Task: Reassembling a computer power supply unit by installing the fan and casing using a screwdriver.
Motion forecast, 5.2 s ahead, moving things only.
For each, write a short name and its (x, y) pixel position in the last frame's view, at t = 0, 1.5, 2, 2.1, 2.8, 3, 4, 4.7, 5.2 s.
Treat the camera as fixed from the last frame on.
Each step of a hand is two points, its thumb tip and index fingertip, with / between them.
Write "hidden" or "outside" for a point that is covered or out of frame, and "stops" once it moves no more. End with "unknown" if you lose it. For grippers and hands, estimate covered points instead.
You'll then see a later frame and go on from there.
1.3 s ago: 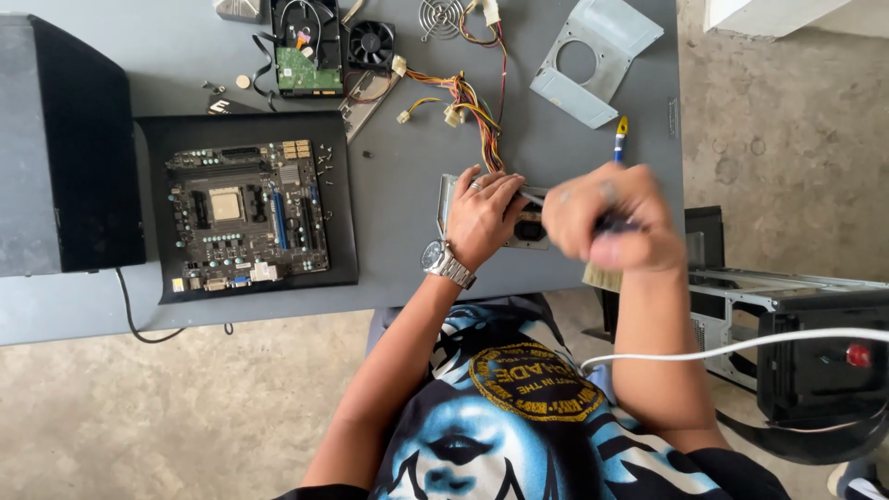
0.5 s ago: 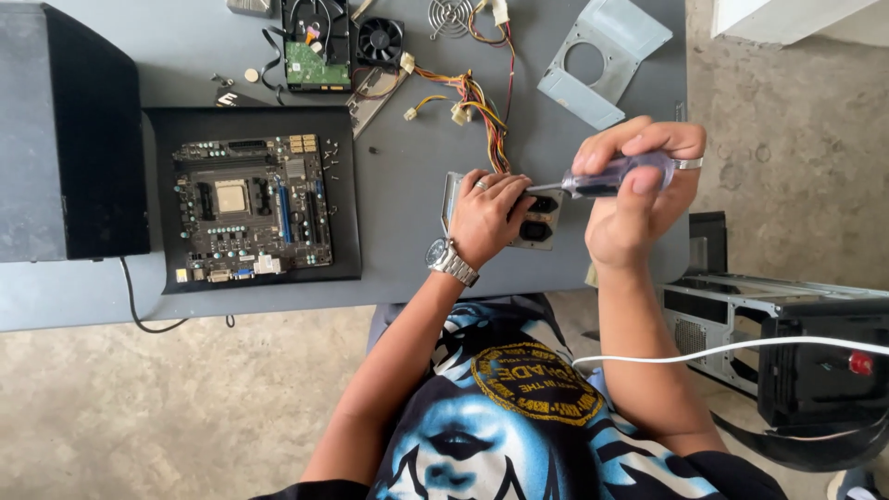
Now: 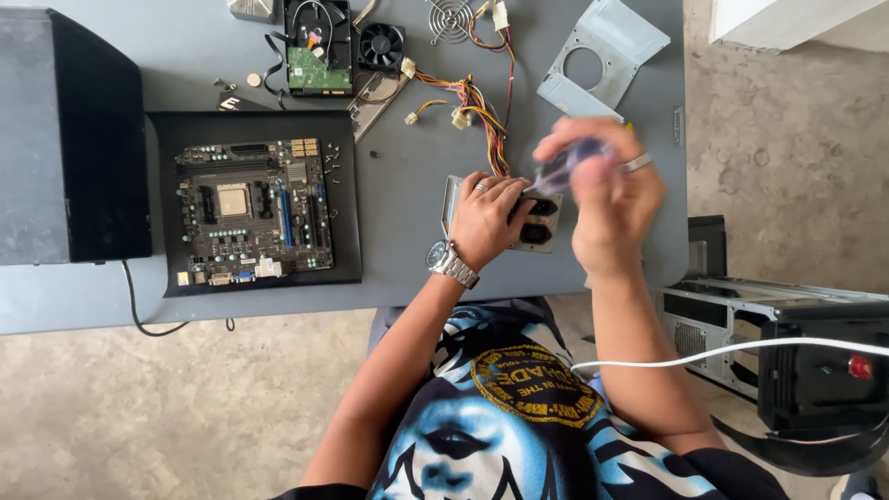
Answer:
screwdriver with clear purple handle: (563, 169) (621, 186) (614, 211) (614, 203) (626, 259) (620, 260) (642, 226) (559, 303) (582, 272)
right hand: (593, 165)/(558, 145) (712, 160)/(642, 158) (620, 246)/(659, 182) (605, 198)/(647, 178) (686, 263)/(644, 258) (681, 268)/(641, 259) (742, 209)/(681, 213) (563, 367)/(556, 310) (648, 291)/(583, 261)

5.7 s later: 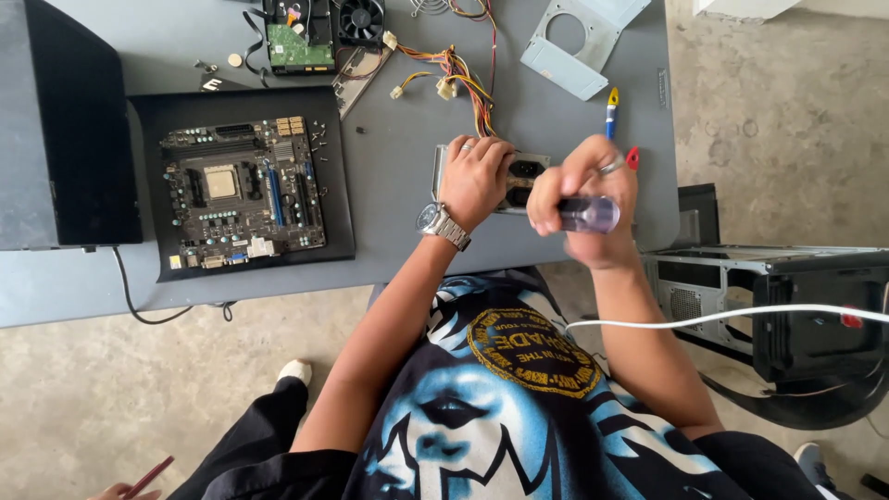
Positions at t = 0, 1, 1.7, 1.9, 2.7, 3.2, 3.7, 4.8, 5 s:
screwdriver with clear purple handle: (572, 211) (598, 208) (532, 221) (528, 202) (583, 241) (541, 224) (623, 208) (616, 202) (643, 180)
metal power supply unit with coloured wires: (495, 179) (496, 179) (473, 173) (473, 175) (495, 176) (499, 166) (507, 166) (528, 181) (505, 180)
left hand: (512, 152)/(510, 151) (512, 154)/(510, 150) (507, 155)/(505, 153) (507, 158)/(501, 156) (504, 152)/(502, 151) (510, 153)/(507, 147) (514, 147)/(511, 144) (505, 145)/(519, 137) (496, 207)/(507, 193)
right hand: (582, 242)/(570, 200) (619, 236)/(601, 183) (520, 262)/(520, 217) (538, 227)/(521, 199) (575, 291)/(551, 274) (547, 273)/(511, 239) (643, 258)/(591, 211) (574, 240)/(606, 193) (608, 198)/(628, 171)

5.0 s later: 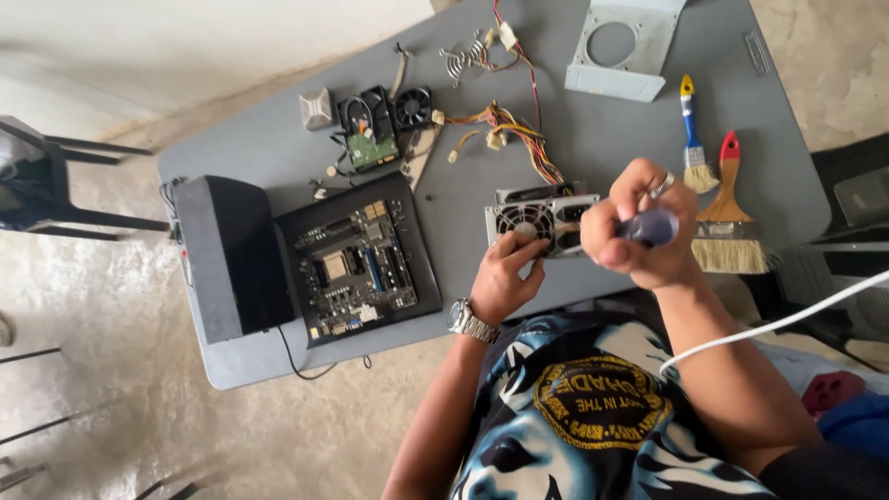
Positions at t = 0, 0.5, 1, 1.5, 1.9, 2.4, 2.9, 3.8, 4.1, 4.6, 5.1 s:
screwdriver with clear purple handle: (636, 231) (712, 198) (651, 265) (643, 257) (653, 250) (542, 215) (544, 199) (488, 194) (481, 170) (509, 140) (490, 146)
metal power supply unit with coloured wires: (543, 228) (538, 223) (538, 222) (536, 223) (544, 224) (536, 222) (543, 218) (547, 217) stops
left hand: (541, 254)/(547, 240) (553, 251)/(549, 248) (529, 237)/(523, 243) (477, 263)/(481, 249) (515, 221)/(504, 215) (506, 216)/(502, 239) (513, 215)/(506, 232) (529, 214)/(508, 214) (531, 208)/(503, 177) (533, 208)/(507, 177) (526, 212)/(500, 181)
right hand: (596, 258)/(624, 221) (761, 132)/(779, 142) (561, 268)/(581, 189) (553, 257)/(578, 184) (566, 248)/(579, 196) (572, 182)/(580, 191) (572, 168)/(580, 179) (456, 184)/(478, 210) (455, 123)/(457, 157) (470, 126)/(497, 110) (467, 115)/(475, 112)

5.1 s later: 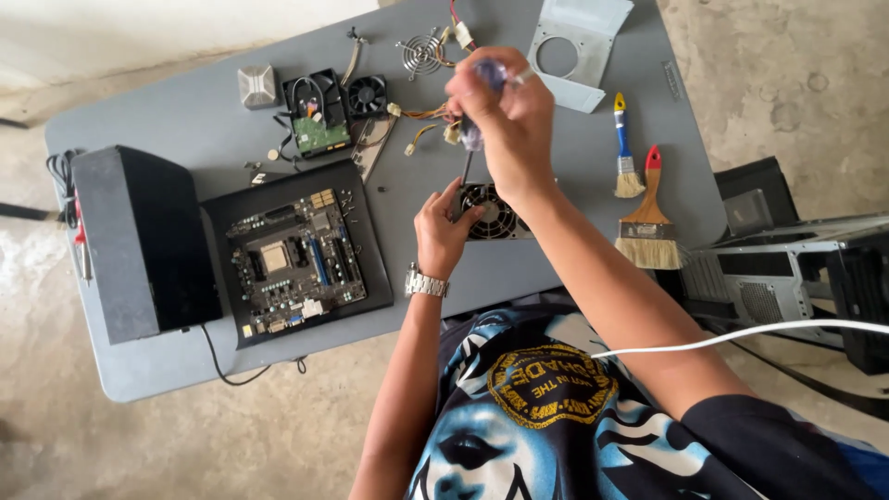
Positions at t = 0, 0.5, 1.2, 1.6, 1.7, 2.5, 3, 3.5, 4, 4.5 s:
screwdriver with clear purple handle: (475, 122) (433, 134) (458, 157) (454, 160) (456, 152) (472, 202) (473, 195) (490, 164) (473, 151) (541, 231)
metal power supply unit with coloured wires: (507, 211) (489, 217) (487, 216) (485, 219) (488, 218) (502, 219) (504, 214) (498, 210) (484, 215) (458, 223)
left hand: (482, 207)/(458, 176) (483, 209)/(458, 178) (483, 209)/(461, 179) (486, 210)/(460, 177) (486, 209)/(461, 176) (481, 208)/(454, 216) (482, 206)/(460, 198) (485, 205)/(464, 176) (473, 198)/(466, 177) (463, 185)/(463, 187)
right hand: (458, 87)/(462, 89) (426, 104)/(422, 76) (492, 71)/(442, 144) (446, 110)/(451, 113) (460, 87)/(452, 103) (469, 199)/(481, 214) (466, 175)/(467, 197) (489, 153)/(495, 174) (491, 86)/(468, 136) (621, 204)/(589, 210)

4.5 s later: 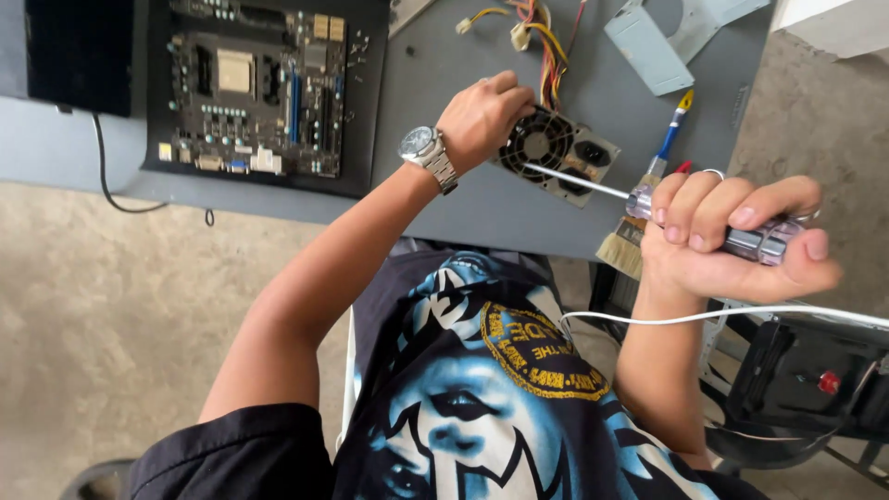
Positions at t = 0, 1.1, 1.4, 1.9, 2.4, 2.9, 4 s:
screwdriver with clear purple handle: (667, 212) (611, 189) (608, 192) (604, 190) (586, 215) (527, 166) (561, 165)
metal power supply unit with coloured wires: (556, 153) (531, 157) (528, 152) (528, 152) (539, 145) (523, 152) (545, 150)
left hand: (529, 103)/(526, 106) (529, 88)/(508, 90) (443, 100)/(434, 114) (454, 170)/(459, 120) (519, 180)/(497, 150) (520, 176)/(492, 153) (519, 177)/(488, 157)
right hand: (815, 233)/(745, 217) (719, 189)/(669, 185) (715, 189)/(664, 186) (704, 185)/(657, 184) (627, 248)/(599, 218) (580, 160)/(545, 151) (624, 187)/(549, 140)

